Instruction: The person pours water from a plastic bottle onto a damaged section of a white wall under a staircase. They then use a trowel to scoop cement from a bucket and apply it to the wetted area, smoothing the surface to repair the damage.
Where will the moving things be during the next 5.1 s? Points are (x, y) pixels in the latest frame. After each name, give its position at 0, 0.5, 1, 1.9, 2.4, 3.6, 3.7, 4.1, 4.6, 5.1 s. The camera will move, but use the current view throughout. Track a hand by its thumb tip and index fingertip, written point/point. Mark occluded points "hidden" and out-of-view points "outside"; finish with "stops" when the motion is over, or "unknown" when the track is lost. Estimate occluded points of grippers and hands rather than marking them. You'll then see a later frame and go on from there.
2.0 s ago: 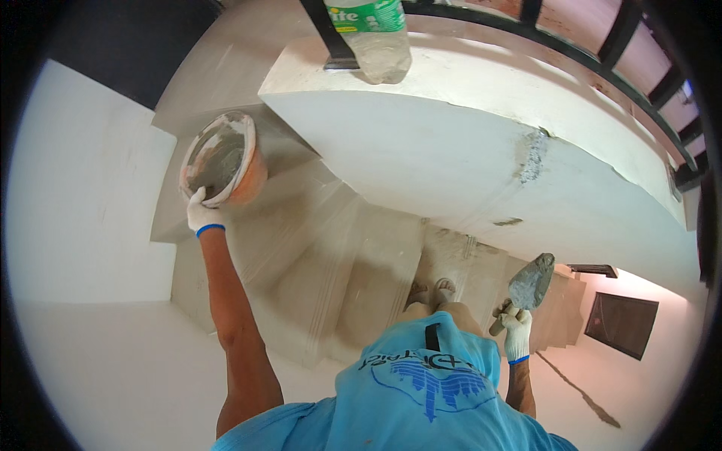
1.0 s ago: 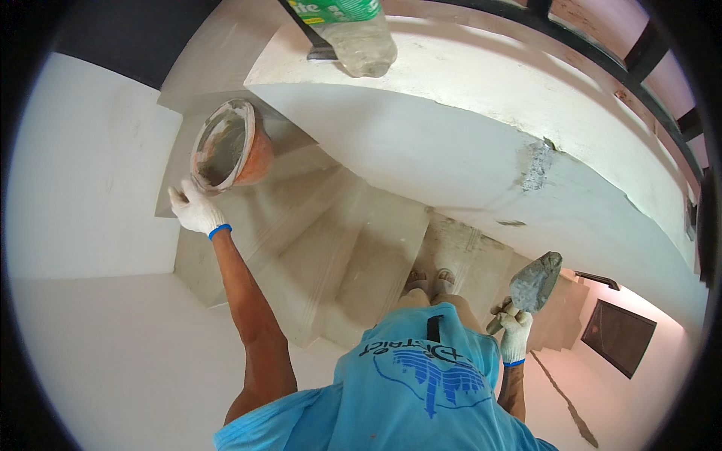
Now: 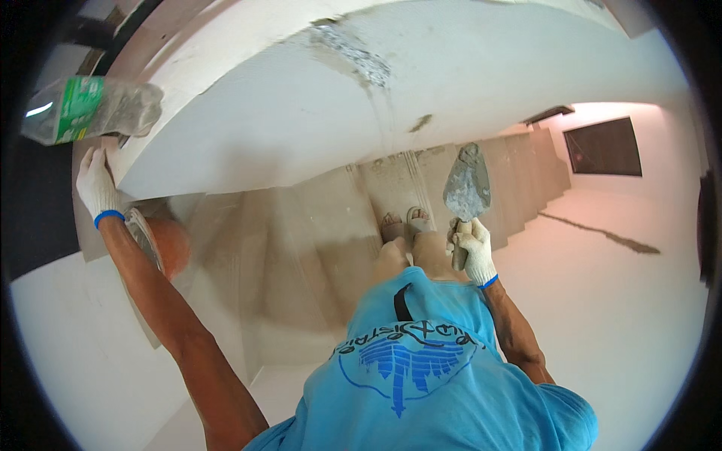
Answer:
metal trowel with wooden handle: (467, 192) (452, 204) (459, 204) (396, 162) (391, 155) (391, 145) (390, 145) (388, 139) (389, 127) (387, 145)
left hand: (98, 150)/(95, 147) (113, 135)/(114, 138) (110, 139)/(115, 141) (93, 159)/(95, 154) (74, 169)/(74, 163) (95, 188)/(87, 165) (97, 187)/(87, 165) (108, 178)/(99, 163) (92, 155)/(95, 151) (93, 153)/(97, 150)
right hand: (458, 236)/(453, 223) (444, 242)/(444, 232) (450, 238)/(451, 232) (379, 186)/(381, 184) (371, 177)/(375, 175) (368, 165)/(372, 169) (368, 166)/(372, 168) (364, 159)/(371, 163) (355, 143)/(367, 152) (360, 165)/(367, 171)

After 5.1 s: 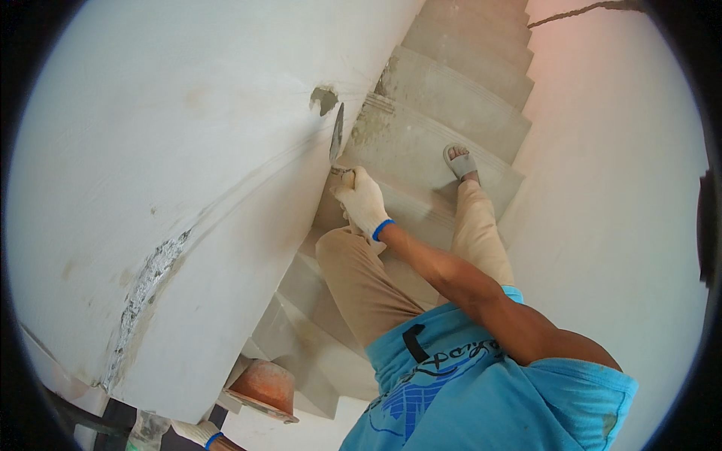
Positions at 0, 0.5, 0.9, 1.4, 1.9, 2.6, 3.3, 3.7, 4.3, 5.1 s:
metal trowel with wooden handle: (337, 138) (334, 124) (327, 127) (327, 129) (321, 118) (318, 143) (311, 130) (333, 128) (332, 142) (316, 144)
right hand: (335, 189)/(348, 181) (332, 166)/(339, 162) (323, 177)/(335, 168) (329, 186)/(338, 172) (324, 174)/(337, 154) (329, 199)/(340, 180) (314, 196)/(324, 175) (334, 182)/(343, 166) (336, 196)/(344, 181) (325, 203)/(327, 186)

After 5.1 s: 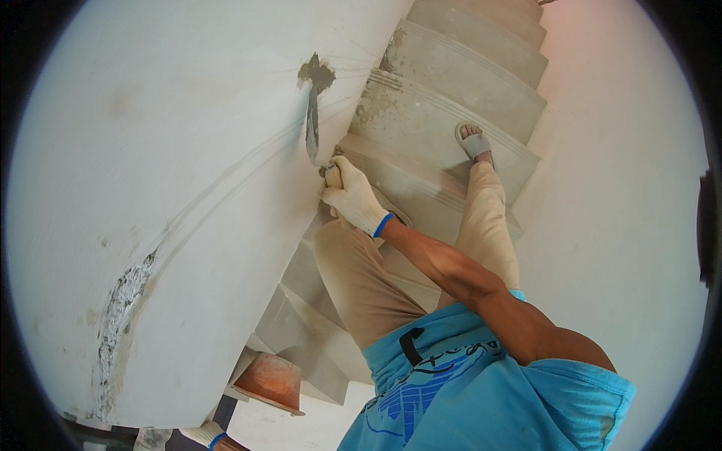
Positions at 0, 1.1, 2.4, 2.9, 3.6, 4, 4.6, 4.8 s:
metal trowel with wooden handle: (312, 127) (312, 118) (297, 124) (300, 125) (328, 113) (313, 118) (310, 111) (300, 133)
right hand: (325, 191)/(327, 172) (317, 180)/(328, 158) (313, 194)/(323, 167) (319, 192)/(327, 168) (334, 162)/(342, 148) (315, 179)/(326, 160) (310, 178)/(323, 155) (314, 198)/(326, 173)

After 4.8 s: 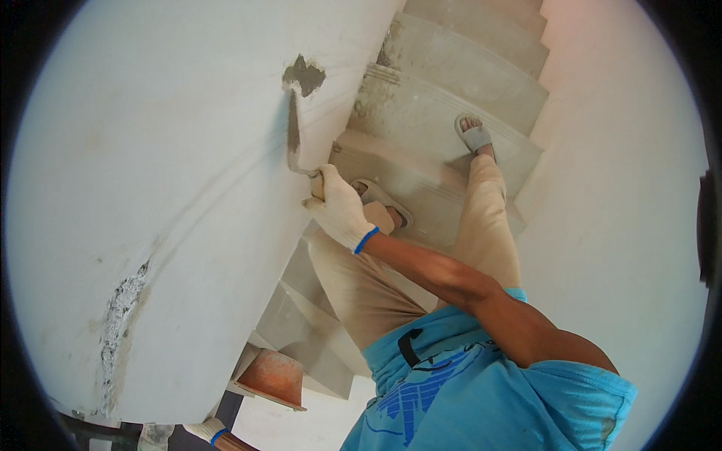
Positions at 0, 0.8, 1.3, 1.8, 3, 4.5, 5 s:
metal trowel with wooden handle: (293, 133) (306, 112) (302, 122) (320, 111) (310, 108) (325, 101) (319, 99)
left hand: (177, 410)/(178, 399) (179, 409)/(179, 400) (178, 406)/(178, 396) (177, 403)/(176, 394) (177, 404)/(177, 394) (173, 407)/(173, 398) (161, 394)/(162, 386)
right hand: (309, 198)/(320, 172) (314, 180)/(327, 153) (312, 189)/(325, 162) (326, 181)/(339, 156) (323, 175)/(333, 149) (327, 155)/(334, 139) (322, 150)/(329, 134)

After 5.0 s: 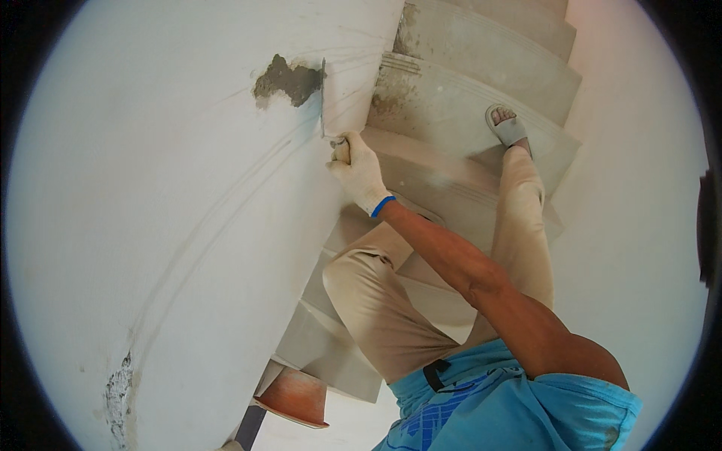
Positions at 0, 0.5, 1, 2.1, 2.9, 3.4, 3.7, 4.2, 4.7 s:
metal trowel with wooden handle: (324, 104) (292, 128) (306, 117) (284, 146) (349, 184) (343, 366) (355, 405) (394, 307) (407, 256)
left hand: (186, 410)/(188, 400) (181, 408)/(182, 400) (177, 408)/(178, 400) (193, 414)/(192, 407) (200, 414)/(199, 402) (194, 412)/(195, 403) (193, 420)/(197, 410) outside (319, 427)/(314, 408)
right hand: (333, 163)/(340, 143) (318, 192)/(323, 169) (322, 182)/(330, 160) (314, 216)/(319, 188) (421, 219)/(402, 189) (436, 392)/(384, 363) (417, 412)/(369, 395) (495, 329)/(460, 305) (517, 282)/(472, 250)

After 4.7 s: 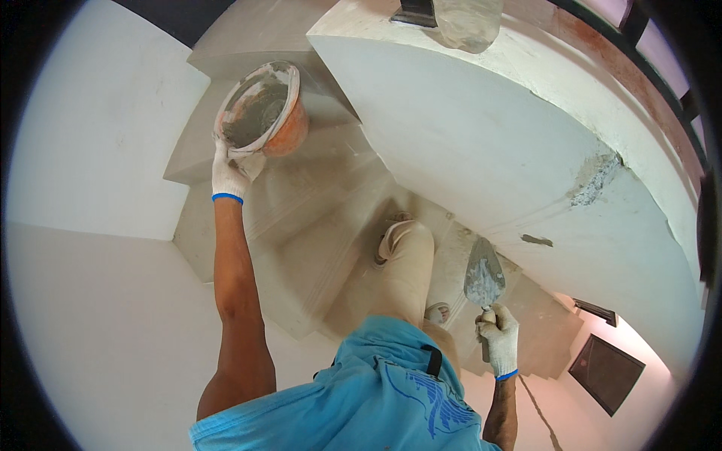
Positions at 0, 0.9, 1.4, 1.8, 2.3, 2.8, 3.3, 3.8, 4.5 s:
orange cement bucket: (262, 113) (273, 174) (352, 235) (370, 244) (377, 247) (388, 250) (384, 251) (371, 239) (274, 206)
metal trowel with wooden handle: (484, 280) (472, 286) (420, 273) (402, 270) (391, 264) (396, 273) (389, 278) (397, 284) (490, 309)
left hand: (221, 136)/(238, 131) (238, 199)/(238, 193) (305, 222)/(299, 211) (335, 221)/(329, 204) (357, 228)/(353, 199) (365, 227)/(361, 197) (360, 231)/(365, 206) (329, 220)/(330, 197) (224, 207)/(231, 181)
right hand: (482, 327)/(484, 306) (477, 333)/(478, 326) (484, 297)/(474, 271) (461, 281)/(456, 271) (424, 262)/(424, 259) (432, 269)/(427, 262) (438, 287)/(430, 268) (441, 322)/(431, 304) (459, 339)/(464, 331)

